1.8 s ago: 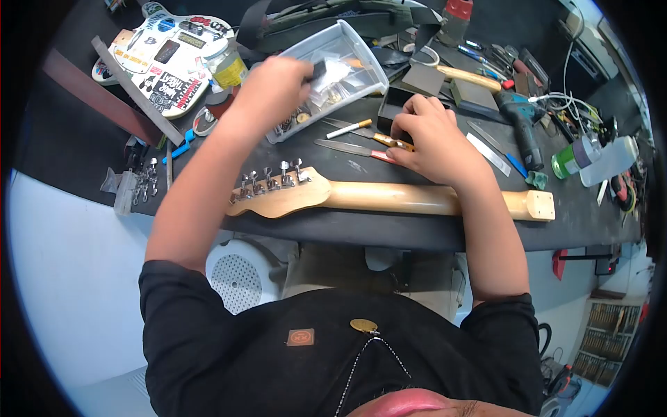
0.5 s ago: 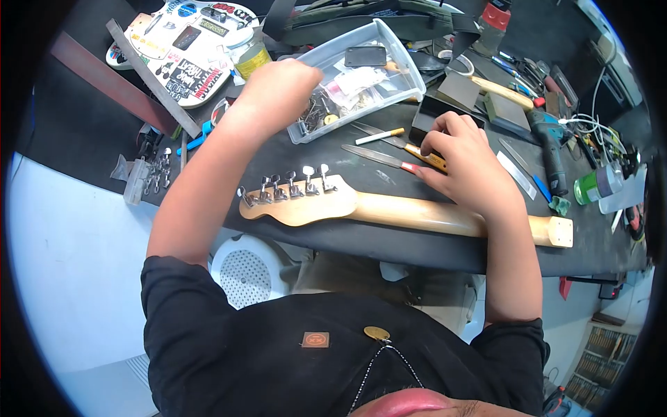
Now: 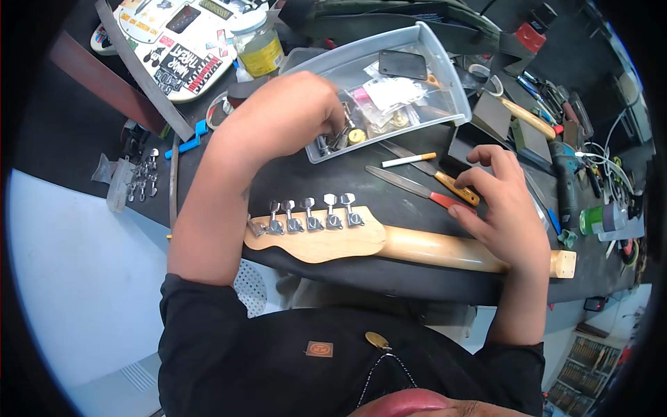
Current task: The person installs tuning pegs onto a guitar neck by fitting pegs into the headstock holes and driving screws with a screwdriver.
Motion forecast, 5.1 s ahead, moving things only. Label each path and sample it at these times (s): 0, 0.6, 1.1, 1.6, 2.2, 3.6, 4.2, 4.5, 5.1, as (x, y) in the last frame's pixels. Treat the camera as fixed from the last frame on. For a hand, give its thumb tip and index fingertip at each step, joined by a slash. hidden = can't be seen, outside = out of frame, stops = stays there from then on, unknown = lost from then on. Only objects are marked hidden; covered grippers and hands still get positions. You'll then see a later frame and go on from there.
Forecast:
left hand: (321, 123)/(333, 120) (309, 119)/(326, 119) (304, 112)/(326, 114) (314, 120)/(327, 123) (314, 119)/(321, 113) (328, 120)/(322, 110) (362, 109)/(356, 93) (355, 112)/(353, 98) (345, 105)/(354, 94)
right hand: (460, 208)/(467, 186) (456, 216)/(461, 188) (456, 218)/(463, 191) (457, 219)/(463, 192) (458, 218)/(465, 193) (445, 218)/(455, 195) (457, 205)/(470, 187) (465, 200)/(476, 184) (440, 227)/(455, 215)

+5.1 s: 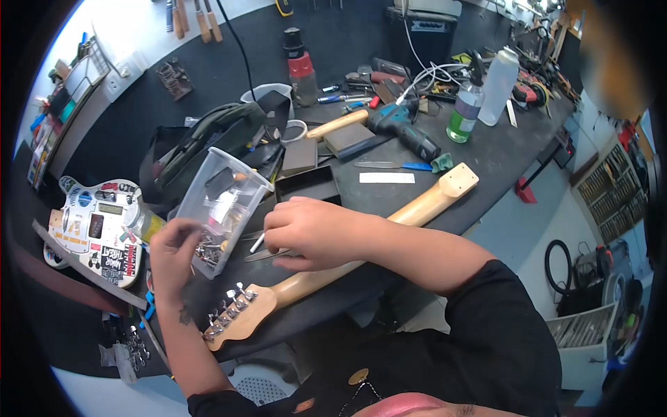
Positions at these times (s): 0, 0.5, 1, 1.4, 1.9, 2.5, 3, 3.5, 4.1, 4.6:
left hand: (199, 236)/(198, 227) (194, 231)/(194, 228) (191, 232)/(194, 224) (210, 257)/(214, 242) (204, 267)/(204, 258) (195, 255)/(202, 249) (207, 260)/(202, 249) (204, 253)/(202, 241) (200, 248)/(199, 232) (202, 253)/(191, 232)
right hand: (282, 262)/(283, 249) (289, 262)/(289, 247) (287, 259)/(291, 244) (279, 263)/(269, 243) (279, 251)/(274, 234) (286, 255)/(282, 242) (288, 257)/(287, 243) (289, 259)/(288, 245) (289, 259)/(288, 244) (287, 257)/(281, 243)

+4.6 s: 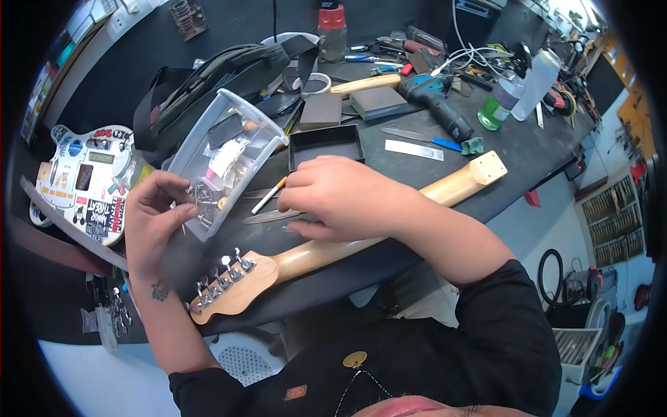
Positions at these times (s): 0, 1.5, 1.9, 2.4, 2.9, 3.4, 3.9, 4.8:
clear plastic parts bin: (225, 161) (384, 79) (384, 93) stops
left hand: (196, 212)/(185, 185) (145, 172)/(149, 162) (152, 181)/(156, 167) (151, 188)/(154, 173) (116, 207)/(113, 194) (215, 239)/(195, 210) (222, 235)/(202, 210) (184, 208)/(183, 173)
right hand: (298, 225)/(293, 207) (436, 102)/(455, 97) (416, 102)/(430, 81) (264, 178)/(268, 159) (322, 170)/(317, 160) (226, 232)/(218, 225) (231, 233)/(222, 229) (260, 254)/(253, 249)

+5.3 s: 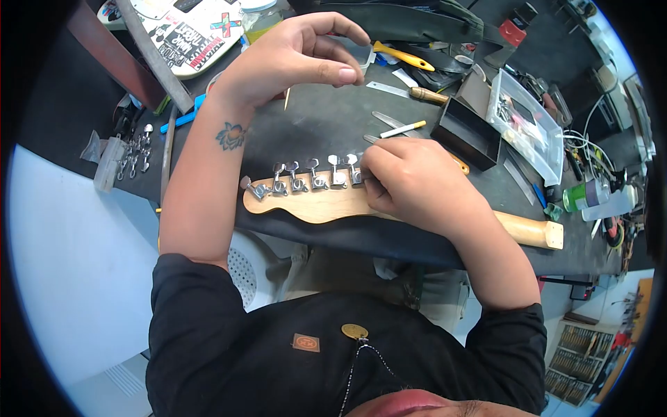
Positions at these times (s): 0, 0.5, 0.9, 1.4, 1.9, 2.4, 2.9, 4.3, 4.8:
left hand: (357, 78)/(365, 47) (349, 70)/(359, 38) (346, 67)/(357, 32) (285, 21)/outside outside (271, 25)/(268, 15) (262, 19)/(258, 8) (284, 31)/(281, 15) (284, 32)/(284, 15)
right hand: (377, 179)/(384, 173) (379, 176)/(386, 170) (381, 183)/(385, 173) (382, 184)/(387, 174) (376, 182)/(385, 175) (380, 188)/(383, 175) (376, 186)/(383, 171) stops

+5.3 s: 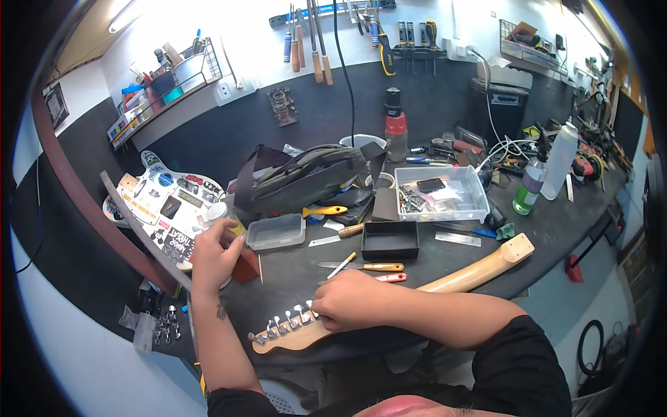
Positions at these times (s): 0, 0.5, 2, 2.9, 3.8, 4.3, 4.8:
left hand: (240, 239)/(236, 228) (237, 234)/(230, 222) (312, 317)/(310, 303) (311, 315)/(320, 305) (306, 314)/(313, 307) (306, 312)/(312, 306) (306, 308)/(322, 275)
right hand: (328, 317)/(332, 311) (328, 308)/(334, 297) (330, 310)/(325, 304) (335, 300)/(332, 294) (332, 309)/(327, 304) (329, 310)/(329, 305) (326, 311)/(327, 306)

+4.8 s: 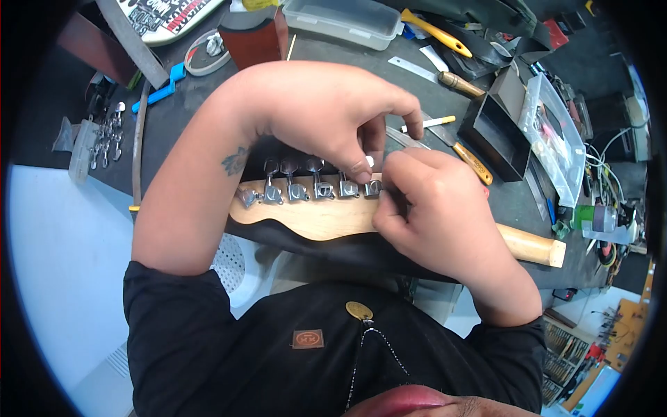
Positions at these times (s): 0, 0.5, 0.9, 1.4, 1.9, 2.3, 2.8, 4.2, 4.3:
tiny metal screw: hidden hidden hidden hidden hidden (394, 195) hidden (593, 367) (593, 366)
left hand: (360, 174)/(414, 131) (365, 168)/(416, 124) (357, 177)/(415, 128) (361, 194)/(400, 115) (371, 172)/(406, 111) (366, 160)/(412, 112) (376, 153)/(406, 87) (597, 363)/(592, 365) (596, 362)/(592, 364)
right hand: (391, 196)/(400, 193) (383, 211)/(388, 195) (384, 210)/(391, 196) (386, 206)/(393, 198) (437, 180)/(435, 157) (411, 205)/(410, 186) (380, 204)/(380, 187) (593, 369)/(593, 366) (593, 369)/(593, 366)

